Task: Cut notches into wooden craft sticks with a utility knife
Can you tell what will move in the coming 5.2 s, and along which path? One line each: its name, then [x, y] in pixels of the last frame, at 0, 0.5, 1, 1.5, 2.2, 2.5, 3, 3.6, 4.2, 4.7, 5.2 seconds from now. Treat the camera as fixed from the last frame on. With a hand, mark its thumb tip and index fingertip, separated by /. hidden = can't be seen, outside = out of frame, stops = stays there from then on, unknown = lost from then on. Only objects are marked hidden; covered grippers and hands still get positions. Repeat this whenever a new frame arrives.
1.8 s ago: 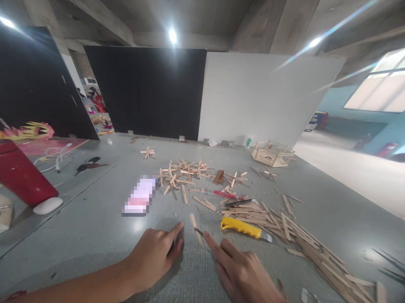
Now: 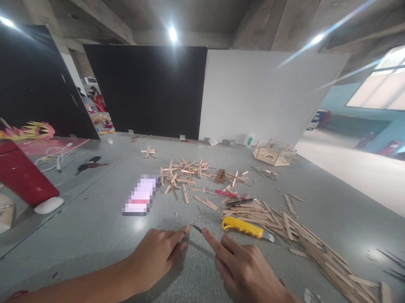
slim utility knife: [201, 231] [203, 230] [209, 225] [202, 227] [201, 227] [201, 226] [201, 225] [210, 223] [204, 225] [210, 218] [204, 221]
wooden craft stick: [189, 227] [190, 224] [202, 220] [195, 222] [195, 220] [195, 222] [196, 220] [199, 216] [199, 216] [202, 208] [198, 213]
left hand: [183, 240]/[189, 230] [181, 240]/[189, 230] [181, 240]/[187, 228] [180, 240]/[187, 227] [180, 240]/[188, 228] [180, 239]/[188, 227] [180, 240]/[187, 227] [180, 240]/[188, 227] [176, 238]/[187, 228] [173, 229]/[183, 227] [175, 233]/[184, 229]
right hand: [220, 254]/[204, 234] [221, 252]/[206, 231] [231, 244]/[211, 224] [223, 249]/[205, 228] [223, 245]/[205, 226] [224, 245]/[205, 225] [222, 247]/[205, 225] [226, 247]/[210, 224] [223, 246]/[205, 226] [226, 239]/[210, 220] [222, 243]/[205, 222]

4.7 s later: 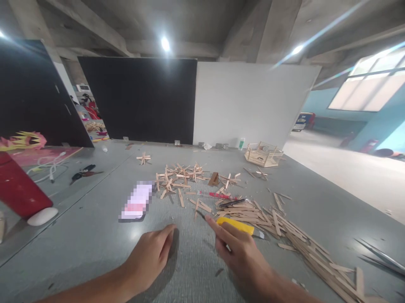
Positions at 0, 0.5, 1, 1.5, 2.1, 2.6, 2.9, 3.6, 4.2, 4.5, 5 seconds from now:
slim utility knife: [204, 217] [199, 221] [199, 222] [201, 246] [200, 245] [199, 245] [204, 262] [185, 270] [197, 256] [202, 239] [199, 258]
wooden craft stick: [196, 208] [193, 214] [192, 214] [182, 228] [188, 229] [186, 228] [186, 230] [184, 227] [183, 224] [181, 221] [192, 240]
left hand: [169, 231]/[179, 229] [171, 234]/[180, 230] [174, 233]/[180, 231] [187, 246]/[179, 259] [179, 237]/[179, 253] [179, 238]/[173, 256] [178, 236]/[171, 256] [177, 233]/[172, 254] [177, 232]/[177, 250] [177, 229]/[176, 247] [184, 245]/[175, 266]
right hand: [219, 236]/[204, 219] [215, 240]/[200, 222] [213, 241]/[199, 223] [201, 258]/[191, 235] [200, 253]/[188, 239] [196, 252]/[189, 236] [198, 247]/[187, 240] outside/[182, 251] [197, 279]/[194, 271] [207, 253]/[203, 246] [191, 267]/[198, 285]

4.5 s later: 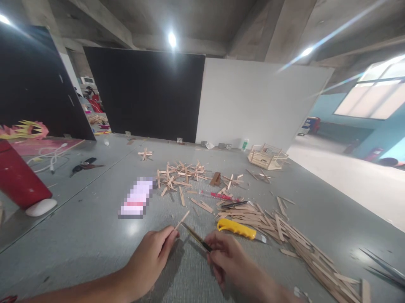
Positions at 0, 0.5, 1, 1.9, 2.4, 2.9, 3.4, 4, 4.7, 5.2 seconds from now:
slim utility knife: [202, 242] [199, 262] [202, 260] [208, 237] [201, 243] [197, 246] [198, 236] [204, 234] [206, 239] [203, 245]
wooden craft stick: [181, 222] [192, 242] [191, 244] [194, 227] [190, 236] [191, 248] [195, 246] hidden hidden hidden
left hand: [177, 230]/[175, 248] [184, 248]/[174, 269] [184, 251]/[175, 274] [184, 252]/[190, 251] [180, 249]/[179, 217] [181, 251]/[199, 231] [177, 245]/[183, 214] [173, 242]/[187, 231] stops
right hand: [208, 257]/[203, 250] [190, 271]/[197, 290] [195, 277]/[206, 289] [216, 262]/[206, 260] [212, 248]/[203, 251] [206, 256]/[194, 251] [220, 251]/[200, 233] [230, 251]/[208, 234] [212, 244]/[212, 254] [212, 247]/[211, 261]

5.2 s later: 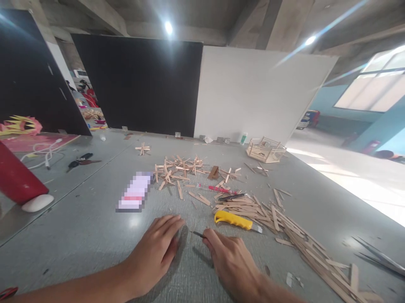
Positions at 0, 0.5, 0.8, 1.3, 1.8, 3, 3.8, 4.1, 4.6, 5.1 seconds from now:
slim utility knife: [201, 236] [203, 239] [202, 230] [208, 231] [215, 226] [205, 233] [203, 236] [207, 228] [198, 238] [196, 236]
wooden craft stick: hidden hidden hidden hidden [204, 226] hidden [197, 237] [202, 222] [193, 225] [183, 229]
left hand: [171, 236]/[187, 223] [170, 237]/[187, 223] [168, 237]/[188, 222] [169, 237]/[188, 223] [171, 237]/[188, 222] [171, 236]/[187, 223] [169, 237]/[187, 222] [169, 238]/[187, 222] [176, 238]/[188, 226] [181, 235]/[175, 254]
right hand: [209, 238]/[208, 250] [212, 241]/[207, 253] [214, 241]/[204, 242] [209, 233]/[211, 245] [216, 227]/[218, 238] [210, 236]/[206, 240] [212, 238]/[208, 247] [214, 231]/[215, 243] [205, 241]/[195, 247] [200, 242]/[198, 251]

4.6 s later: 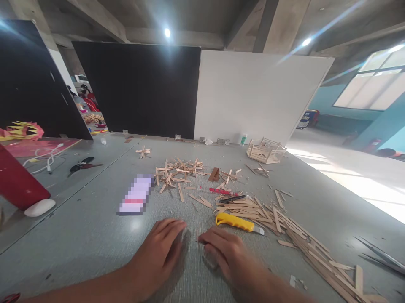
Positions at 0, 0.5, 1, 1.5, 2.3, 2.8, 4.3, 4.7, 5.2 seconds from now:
slim utility knife: [200, 242] [198, 239] [187, 255] [196, 240] [203, 231] [203, 259] [202, 241] [202, 248] [203, 238]
wooden craft stick: [195, 229] [184, 233] [183, 221] [179, 218] [188, 234] [201, 276] [198, 247] [200, 261] [197, 246]
left hand: [178, 242]/[189, 229] [182, 239]/[177, 258] [175, 229]/[167, 251] [174, 228]/[166, 251] [181, 251]/[182, 252] [182, 274]/[197, 238] [187, 245]/[172, 264] [189, 253]/[174, 271] [187, 238]/[182, 259]
right hand: [206, 245]/[197, 251] [201, 245]/[200, 254] [191, 293]/[182, 287] [203, 258]/[199, 284] [215, 242]/[201, 232] [204, 256]/[196, 242] [210, 238]/[204, 239] [210, 241]/[208, 248] [212, 238]/[209, 240]

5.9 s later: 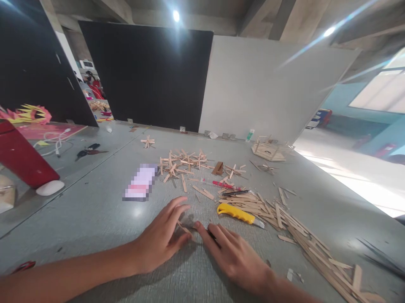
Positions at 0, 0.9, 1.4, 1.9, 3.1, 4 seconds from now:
slim utility knife: [204, 232] [197, 231] [202, 240] [205, 245] [193, 239] hidden
wooden craft stick: [185, 231] [185, 244] [183, 249] [183, 250] [183, 248] [184, 262]
left hand: [189, 233]/[192, 211] [185, 240]/[192, 210] [181, 244]/[194, 212] [183, 245]/[194, 212] [192, 251]/[195, 212] [192, 269]/[199, 221]
right hand: [212, 244]/[197, 225] [213, 235]/[201, 227] [213, 243]/[208, 246] [220, 251]/[217, 264] [223, 251]/[200, 236] unknown

